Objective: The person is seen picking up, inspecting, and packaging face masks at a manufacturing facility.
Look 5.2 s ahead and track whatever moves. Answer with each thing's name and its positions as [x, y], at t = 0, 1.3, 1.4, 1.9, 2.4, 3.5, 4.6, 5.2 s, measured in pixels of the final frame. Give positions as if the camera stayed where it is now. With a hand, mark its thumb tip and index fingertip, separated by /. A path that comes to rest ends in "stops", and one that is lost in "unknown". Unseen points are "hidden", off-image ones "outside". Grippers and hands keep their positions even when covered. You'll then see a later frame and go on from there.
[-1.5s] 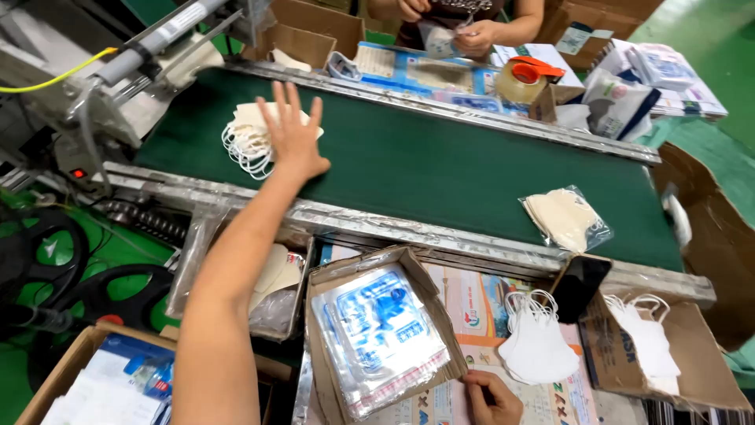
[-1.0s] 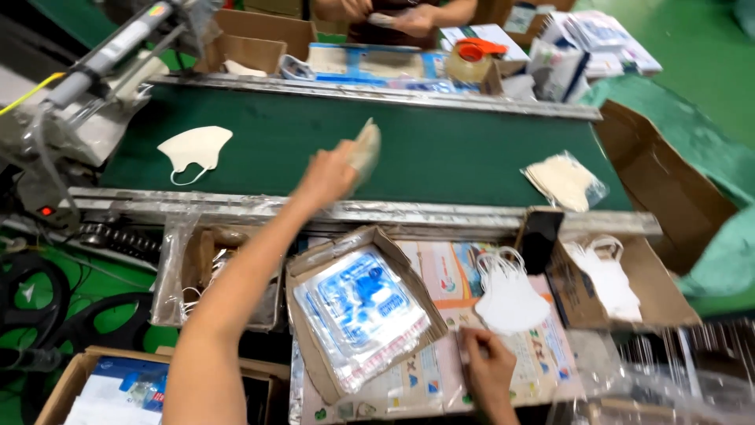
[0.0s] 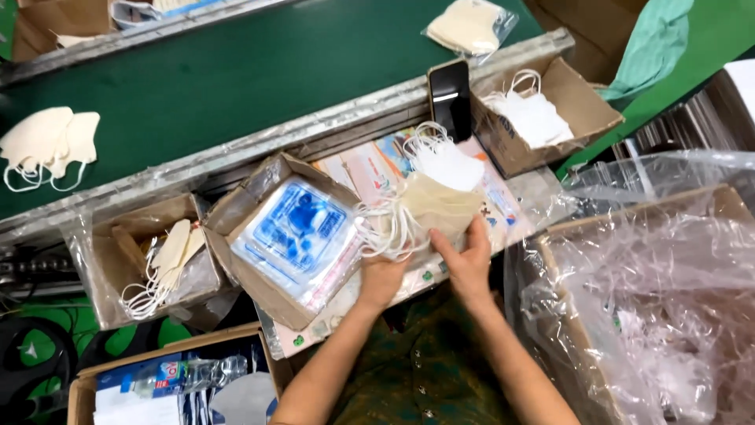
stack of cream face masks: [431, 213] [419, 247] [432, 239] [421, 245] [422, 236] [429, 262] [459, 279] [466, 295]
clear printed plastic bag: [295, 233] [295, 233] [301, 229] [298, 221] [374, 224] [431, 259] [457, 264] [464, 279]
left hand: [419, 247]/[411, 227] [385, 242]/[374, 225] [343, 232]/[336, 225] [333, 216]/[331, 214] [375, 237]/[372, 227] [441, 274]/[439, 248] [440, 265]/[438, 207] [450, 283]/[460, 226]
right hand: [438, 231]/[461, 204] [418, 273]/[415, 251] [426, 259]/[427, 241] [418, 263]/[422, 235] [411, 249]/[416, 224] [449, 265]/[449, 261] [508, 205]/[516, 193] [540, 221]/[548, 218]

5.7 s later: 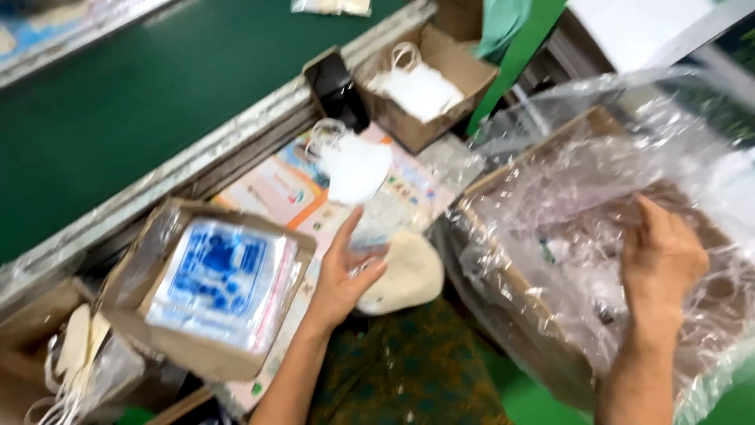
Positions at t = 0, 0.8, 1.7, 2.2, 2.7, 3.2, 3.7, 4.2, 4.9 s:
stack of cream face masks: [401, 274] [387, 317] [245, 59] [218, 43] stops
clear printed plastic bag: [398, 260] [382, 312] [246, 55] [219, 46] stops
stack of cream face masks: outside outside outside outside outside outside outside [266, 222] [293, 226]
left hand: [383, 267]/[358, 209] [339, 281]/[361, 254] [161, 225]/[137, 203] [159, 202]/[142, 182] [87, 164]/[62, 132] [97, 168]/[11, 127] [20, 174]/[7, 169] [267, 226]/[264, 207] [337, 260]/[306, 224]
right hand: [624, 230]/[631, 205] [452, 260]/[428, 246] [351, 85]/[360, 79] [332, 212]/[323, 211] [352, 225]/[350, 231] [361, 210]/[361, 221] [356, 213]/[358, 222] [296, 201]/[281, 168] [325, 218]/[327, 188]

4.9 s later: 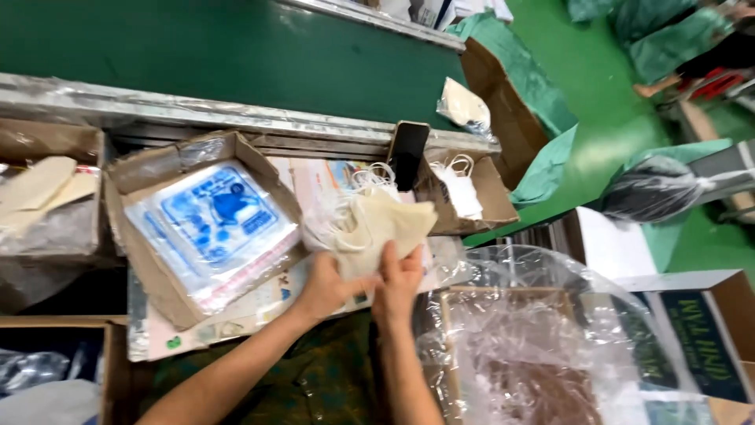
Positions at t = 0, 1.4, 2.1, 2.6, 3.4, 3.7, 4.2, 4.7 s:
stack of cream face masks: [377, 230] [369, 296] [370, 269] [388, 243] [404, 277] [386, 297] [389, 318] [394, 336]
clear printed plastic bag: [218, 222] [218, 222] [257, 203] [306, 217] [371, 285] [372, 304] [380, 319] [395, 321]
left hand: [375, 280]/[365, 235] [356, 300]/[370, 280] [302, 213]/[302, 212] [333, 233]/[331, 211] [378, 304]/[391, 263] [381, 314]/[391, 293] [385, 315]/[395, 295] [377, 307]/[388, 261]
right hand: [387, 242]/[400, 221] [345, 302]/[354, 265] [346, 287]/[355, 264] [360, 256]/[367, 245] [389, 302]/[398, 285] [376, 309]/[386, 300] [378, 333]/[384, 316] [433, 289]/[439, 278]

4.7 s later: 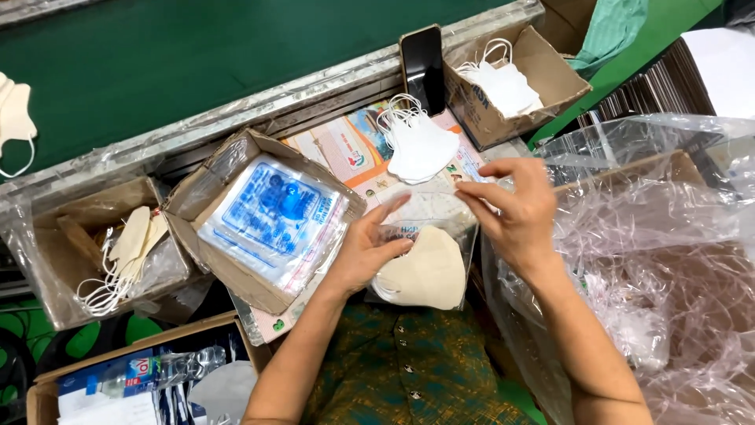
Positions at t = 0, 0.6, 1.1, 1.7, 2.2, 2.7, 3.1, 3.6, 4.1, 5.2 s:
stack of cream face masks: [422, 269] [425, 283] [426, 254] [432, 283] [415, 256] outside outside stops
clear printed plastic bag: [422, 254] [426, 269] [427, 238] [427, 276] [414, 250] outside outside stops
stack of cream face masks: [12, 112] [12, 112] [12, 112] [12, 112] [12, 112] [12, 112] [12, 112] [12, 112] [29, 61] [387, 218]
shallow cardboard box of bags: [265, 221] [265, 221] [265, 221] [265, 221] [265, 221] [265, 221] [265, 221] [250, 192] [250, 213] [250, 213]
left hand: [410, 245]/[406, 195] [424, 263]/[426, 209] [414, 240]/[405, 192] [383, 244]/[404, 224] [385, 219]/[362, 215] [227, 173]/[208, 155] [306, 219]/[290, 192] [264, 182]/[251, 148] [160, 71]/[60, 1] [326, 226]/[280, 186]
right hand: [453, 207]/[455, 193] [500, 197]/[504, 188] [631, 260]/[642, 230] [482, 248]/[461, 230] [446, 223]/[474, 222] [401, 52]/[394, 31] [383, 174]/[374, 171] [382, 188]/[374, 192] [391, 193]/[386, 188] [411, 210]/[401, 168]

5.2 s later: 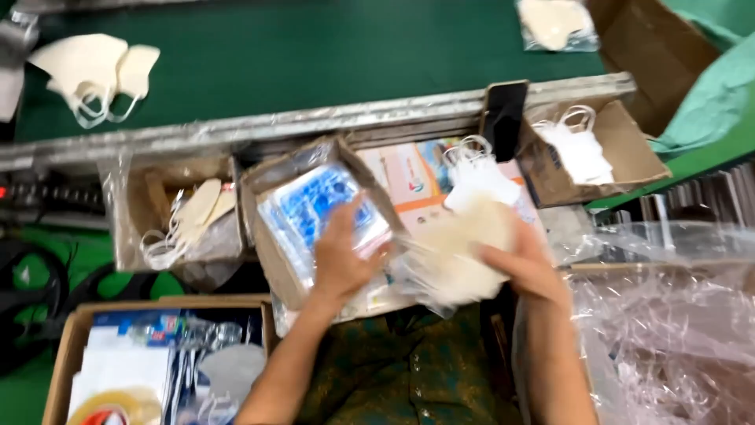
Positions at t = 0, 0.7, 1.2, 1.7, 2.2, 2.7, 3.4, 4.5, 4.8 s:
stack of cream face masks: [460, 254] [510, 241] [625, 313] [468, 248] [453, 274] [463, 306] [467, 261] [493, 257] [479, 271]
clear printed plastic bag: [319, 213] [319, 213] [319, 213] [319, 213] [319, 213] [319, 213] [338, 202] [472, 267] [467, 277]
shallow cardboard box of bags: [321, 222] [333, 213] [328, 210] [336, 217] stops
left hand: [392, 242]/[361, 192] [274, 238]/[286, 208] [259, 240]/[251, 212] [453, 291]/[443, 248] [442, 286]/[437, 253] [450, 313]/[467, 298] [363, 206]/[361, 203] [475, 292]/[483, 246] [478, 286]/[489, 259]
right hand: [480, 251]/[479, 207] [522, 242]/[536, 220] [549, 252]/[554, 235] [478, 254]/[483, 236] [453, 287]/[459, 259] [444, 300]/[455, 239] [451, 276]/[462, 249] [499, 269]/[508, 256] [490, 287]/[493, 274]

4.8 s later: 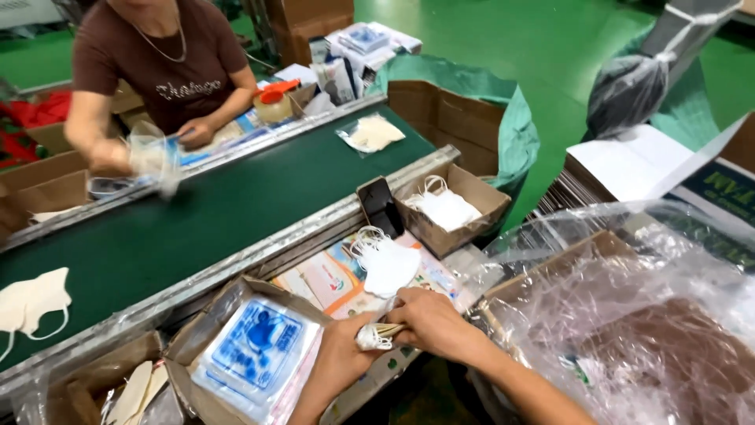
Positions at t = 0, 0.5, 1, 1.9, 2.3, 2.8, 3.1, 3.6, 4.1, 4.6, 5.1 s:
stack of cream face masks: [380, 334] [381, 343] [397, 356] [396, 334] [401, 342] [386, 357] [343, 317] [283, 162] stops
clear printed plastic bag: [380, 345] [384, 348] [396, 350] [395, 327] [398, 340] [381, 355] [338, 312] [282, 164] stops
stack of cream face masks: [33, 301] [33, 301] [33, 301] [33, 301] [33, 301] [33, 301] [33, 301] [33, 301] [33, 301] [122, 250] [351, 293]
left hand: [387, 347]/[386, 320] [386, 347]/[386, 320] [401, 353]/[389, 301] [393, 336]/[372, 291] [388, 340]/[381, 298] [337, 336]/[344, 343] [311, 300]/[301, 279] [197, 262]/[168, 242] [179, 251]/[139, 224] [132, 257]/[118, 238] [345, 307]/[341, 281]
right hand: [402, 344]/[399, 331] [405, 344]/[400, 325] [408, 308]/[403, 299] [611, 332]/[605, 311] [441, 319]/[427, 310] [448, 311]/[441, 320] [383, 286]/[401, 277] [365, 260]/[360, 251] [407, 298]/[401, 292] [398, 302]/[392, 296] [368, 291]/[371, 243]

